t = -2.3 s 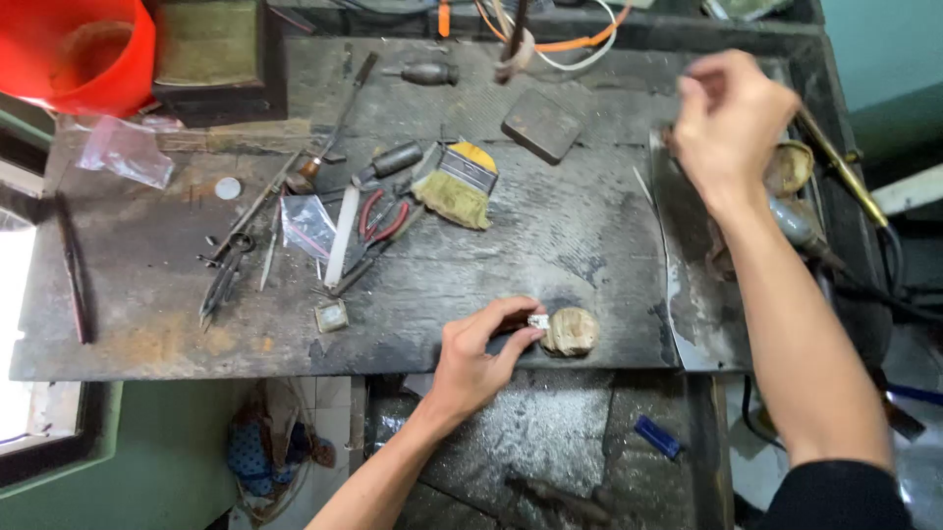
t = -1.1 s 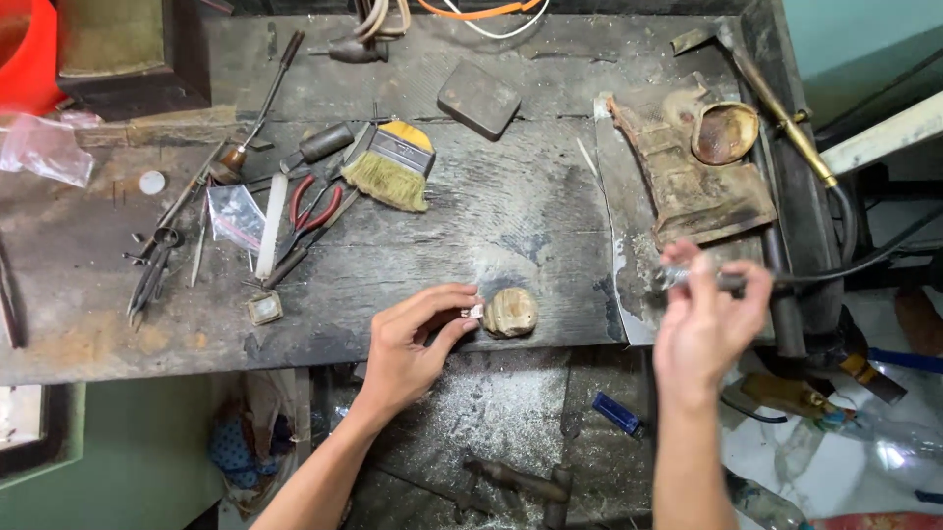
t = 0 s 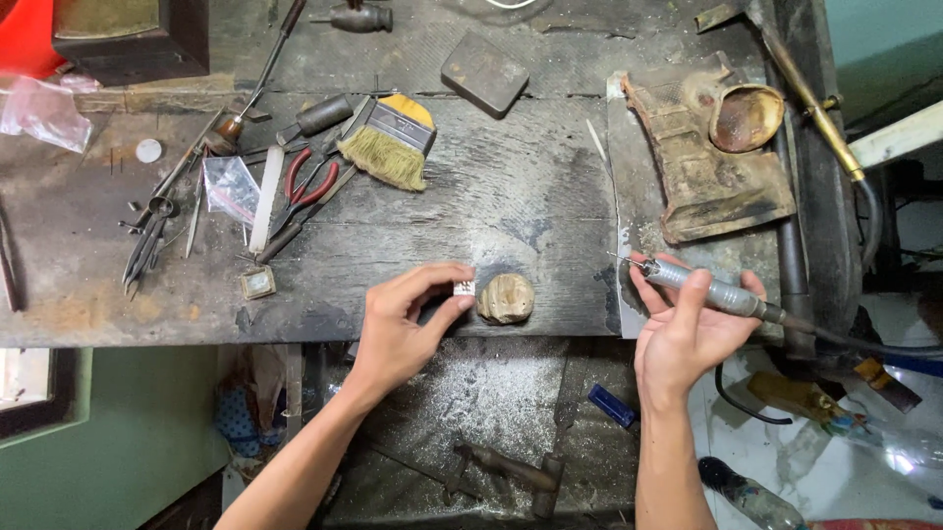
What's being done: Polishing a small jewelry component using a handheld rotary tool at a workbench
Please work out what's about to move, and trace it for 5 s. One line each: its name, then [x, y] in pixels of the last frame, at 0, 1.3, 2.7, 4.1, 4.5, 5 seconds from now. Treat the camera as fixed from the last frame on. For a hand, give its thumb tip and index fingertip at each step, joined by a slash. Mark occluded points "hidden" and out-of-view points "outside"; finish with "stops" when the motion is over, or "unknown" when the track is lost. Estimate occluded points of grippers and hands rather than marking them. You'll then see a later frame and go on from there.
small silver ring: [464, 287] [516, 270] stops
silver rotary tool handpiece: [707, 290] [632, 293] [628, 294] [623, 305] stops
left hand: [470, 296]/[472, 280] [511, 278]/[521, 264] stops
right hand: [708, 274]/[750, 274] [597, 304]/[650, 299] [593, 302]/[642, 298] [573, 300]/[613, 291] [570, 299]/[608, 288] [567, 299]/[605, 287]

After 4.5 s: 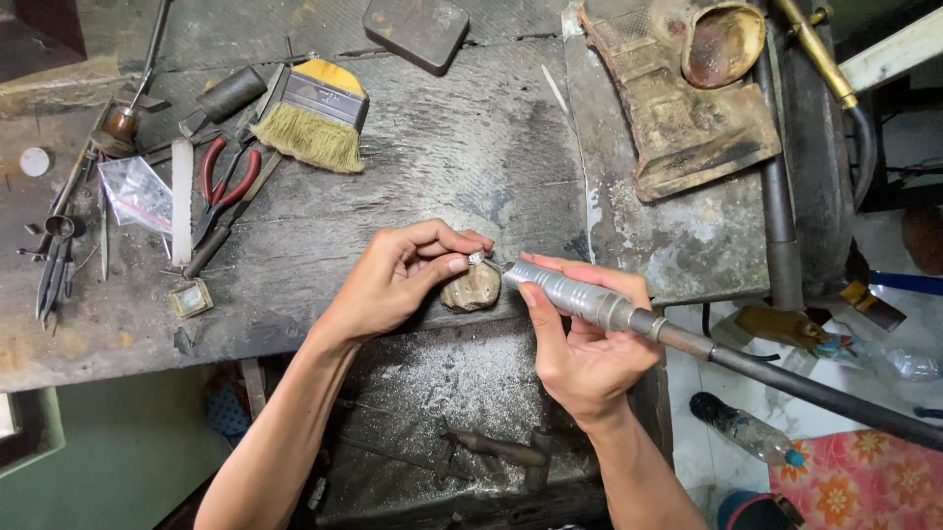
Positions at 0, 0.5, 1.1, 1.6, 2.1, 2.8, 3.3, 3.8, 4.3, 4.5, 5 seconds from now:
silver rotary tool handpiece: [578, 297] [578, 297] [583, 295] [620, 300] [600, 303] [572, 306] [565, 308] [568, 305] [571, 299] [573, 299] [605, 299]
right hand: [527, 289]/[569, 274] [525, 289]/[565, 271] [524, 283]/[566, 270] [585, 296]/[631, 284] [573, 303]/[613, 291] [544, 305]/[577, 295] [520, 295]/[551, 283] [520, 291]/[547, 277] [519, 290]/[544, 274] [519, 285]/[542, 270] [554, 290]/[596, 272]

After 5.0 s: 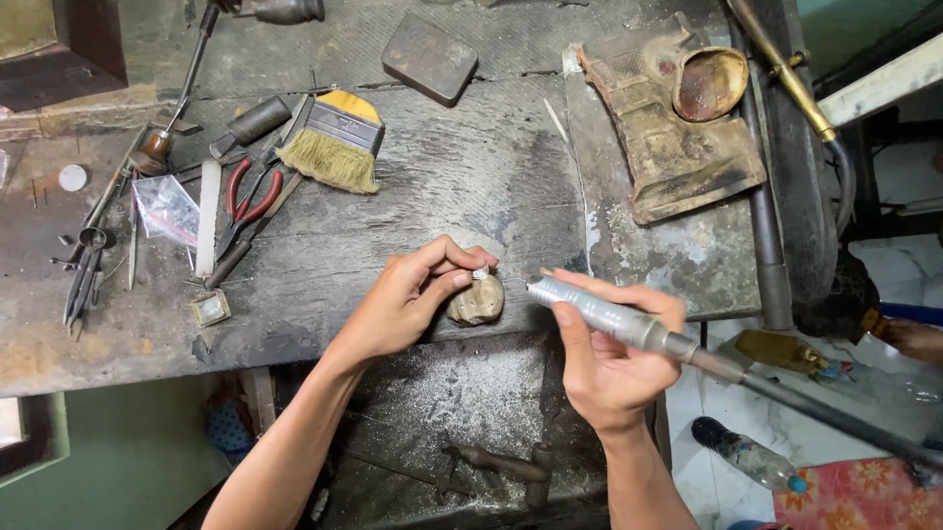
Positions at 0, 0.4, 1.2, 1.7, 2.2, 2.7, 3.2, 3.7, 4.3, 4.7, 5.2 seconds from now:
small silver ring: [480, 272] [482, 272] [480, 273] [480, 275] [480, 276] [481, 273] [462, 252] [457, 252] [478, 275] stops
silver rotary tool handpiece: [604, 315] [595, 315] [581, 314] [577, 317] [572, 318] [604, 322] [633, 326] [627, 319] [593, 317] [586, 315] [584, 316]
left hand: [470, 277]/[481, 269] [471, 279]/[482, 271] [469, 276]/[481, 272] [469, 276]/[482, 274] [470, 276]/[481, 275] [467, 275]/[481, 275] [447, 255]/[461, 239] [443, 251]/[461, 237] [467, 282]/[479, 272] stops
right hand: [557, 306]/[595, 290] [554, 308]/[597, 304] [555, 317]/[587, 299] [535, 311]/[565, 294] [528, 309]/[555, 289] [567, 315]/[602, 305] [605, 314]/[634, 306] [602, 312]/[636, 300] [565, 312]/[596, 297] [557, 307]/[588, 296] [555, 308]/[587, 301]

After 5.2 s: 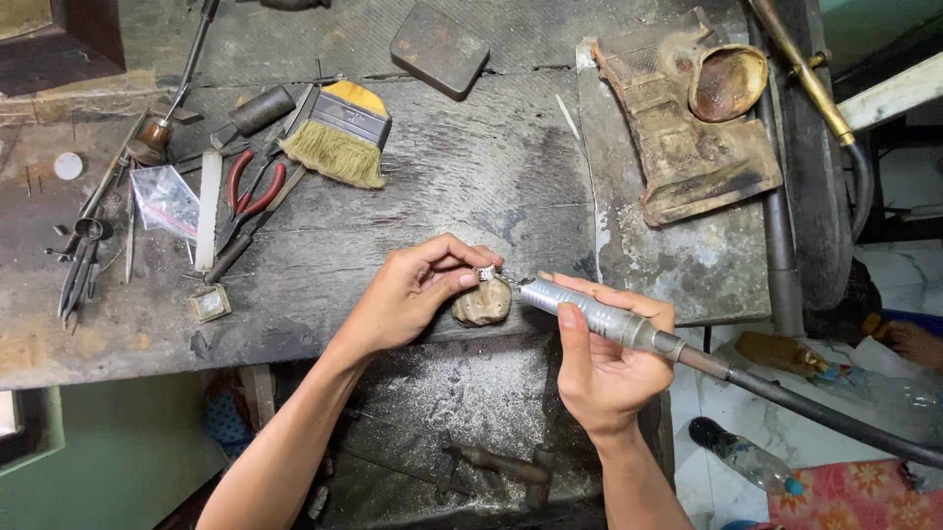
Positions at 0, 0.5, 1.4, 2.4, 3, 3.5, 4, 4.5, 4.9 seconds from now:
small silver ring: [486, 272] [487, 273] [490, 276] [490, 274] [454, 269] [435, 270] stops
silver rotary tool handpiece: [595, 317] [594, 315] [592, 312] [637, 322] [640, 332] [651, 342] [651, 342] [611, 360] [591, 367]
white wax stick: [208, 211] [208, 211] [208, 211] [208, 211] [208, 211] [208, 211] [206, 203] [382, 295] [453, 344]
left hand: [475, 275]/[487, 270] [477, 280]/[486, 268] [482, 282]/[487, 278] [479, 279]/[492, 270] [456, 284]/[452, 259] [403, 319]/[429, 289] [202, 221]/[186, 208] [367, 328]/[375, 280] [440, 354]/[457, 330]
right hand: [566, 308]/[599, 301] [556, 304]/[591, 297] [546, 301]/[579, 290] [599, 305]/[634, 297] [616, 325]/[658, 315] [626, 335]/[668, 327] [628, 339]/[668, 330] [586, 368]/[628, 350] [571, 373]/[605, 356]

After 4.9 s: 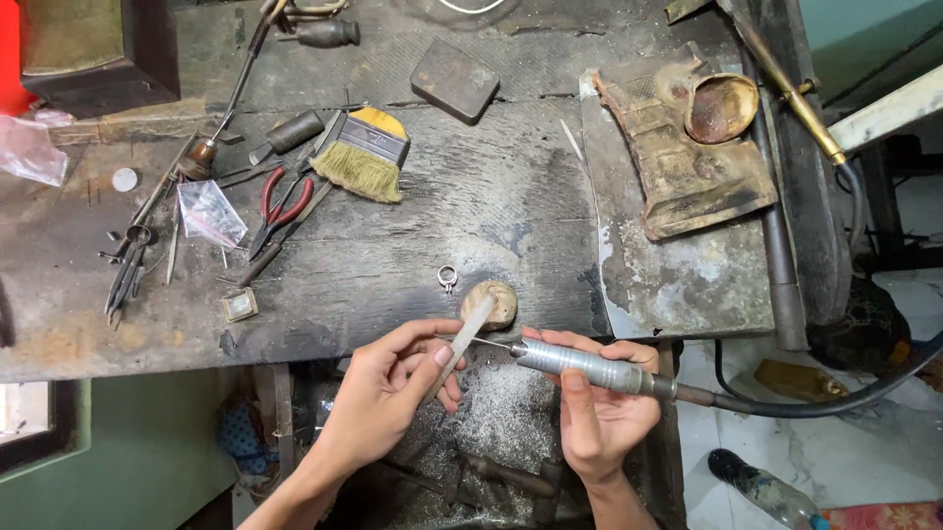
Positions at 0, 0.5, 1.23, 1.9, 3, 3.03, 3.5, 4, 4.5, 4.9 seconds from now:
small silver ring: [446, 277] [446, 277] [492, 281] stops
silver rotary tool handpiece: [589, 368] [605, 358] [633, 320] [601, 318] [584, 323] [584, 323] [591, 322] [602, 330] [592, 324] [589, 321]
white wax stick: [460, 346] [264, 226] [231, 211] stops
left hand: [447, 354]/[464, 333] [257, 249]/[237, 222] [491, 294]/[493, 264] [490, 282]/[500, 276] stops
right hand: [570, 374]/[603, 358] [587, 363]/[624, 348] [617, 321]/[648, 311] [578, 319]/[613, 308] [549, 317]/[576, 308] [550, 317]/[576, 307] [552, 314]/[582, 301] [571, 321]/[604, 310] [562, 318]/[595, 307] [560, 314]/[594, 306]

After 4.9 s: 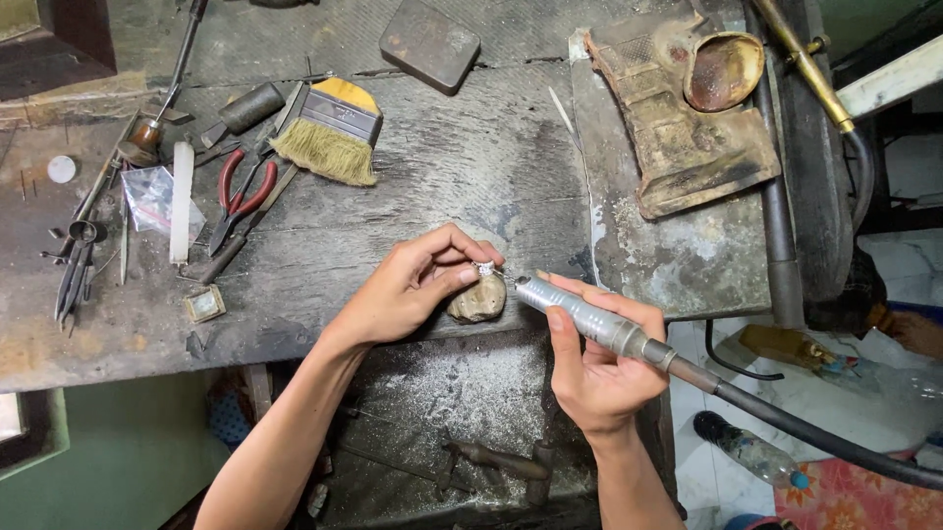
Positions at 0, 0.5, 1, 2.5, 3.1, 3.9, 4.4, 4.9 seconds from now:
silver rotary tool handpiece: [585, 317] [581, 311] [582, 314] [642, 330] [634, 326] [600, 321] [593, 316] [589, 314]
left hand: [476, 270]/[484, 267] [478, 270]/[485, 270] [479, 276]/[491, 262] [481, 248]/[504, 256] [480, 247]/[502, 254] [474, 274]/[489, 264] [474, 274]/[484, 271] [477, 274]/[472, 283]
right hand: [554, 310]/[591, 300] [538, 304]/[571, 286] [530, 300]/[561, 283] [607, 318]/[668, 320] [604, 317]/[659, 314] [573, 319]/[612, 310] [570, 312]/[605, 308] [547, 304]/[583, 291]

